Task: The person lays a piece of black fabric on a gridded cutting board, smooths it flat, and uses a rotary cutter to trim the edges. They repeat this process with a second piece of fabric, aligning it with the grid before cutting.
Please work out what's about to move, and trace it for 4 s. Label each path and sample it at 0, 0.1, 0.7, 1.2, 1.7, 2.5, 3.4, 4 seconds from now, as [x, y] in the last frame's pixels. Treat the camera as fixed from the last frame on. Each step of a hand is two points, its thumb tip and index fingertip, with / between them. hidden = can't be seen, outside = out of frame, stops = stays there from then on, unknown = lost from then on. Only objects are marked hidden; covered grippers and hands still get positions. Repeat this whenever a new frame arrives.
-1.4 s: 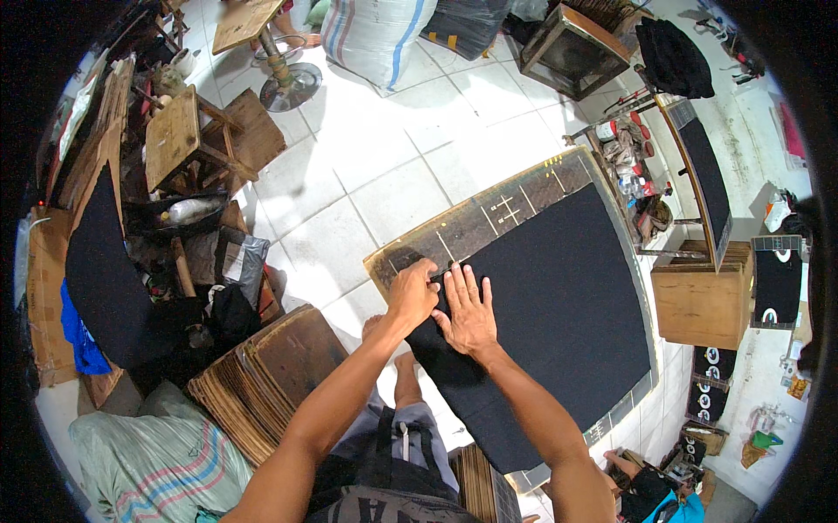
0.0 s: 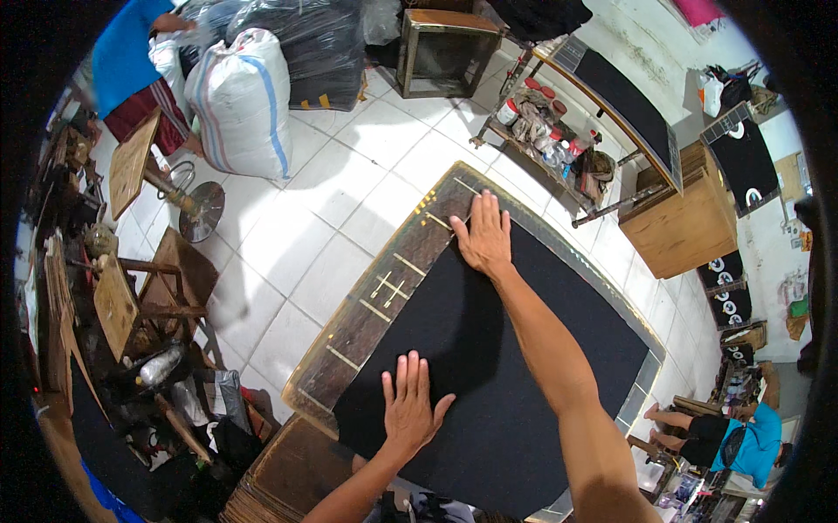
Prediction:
black fabric piece: [491, 360] [492, 355] [504, 372] [508, 373] [487, 368] [496, 335] [497, 367] [498, 370]
left hand: [449, 398]/[421, 362] [447, 398]/[415, 364] [495, 258]/[493, 213] [511, 252]/[475, 211] [392, 417]/[347, 393] [453, 416]/[425, 388] [477, 482]/[455, 455] [464, 424]/[441, 397]
right hand: [455, 221]/[481, 197] [448, 218]/[474, 193] [586, 352]/[594, 318] [601, 361]/[620, 332] [469, 238]/[472, 203] [470, 376]/[493, 340] [576, 338]/[585, 303] [580, 395]/[596, 367]

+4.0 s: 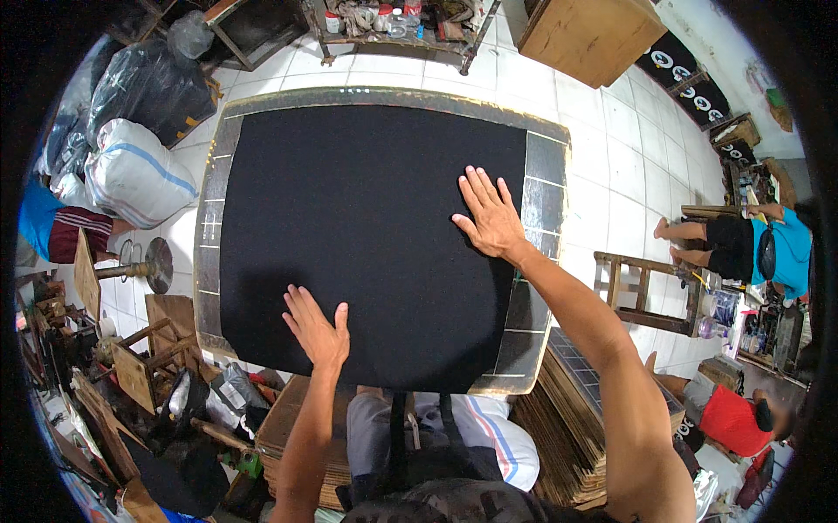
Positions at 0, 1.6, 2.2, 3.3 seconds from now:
left hand: [341, 305]/[299, 287] [236, 332]/[225, 323] [324, 277]/[286, 252] [310, 270]/[274, 246]
right hand: [453, 221]/[462, 182] [256, 208]/[263, 171] [371, 150]/[381, 116] [493, 134]/[526, 121]

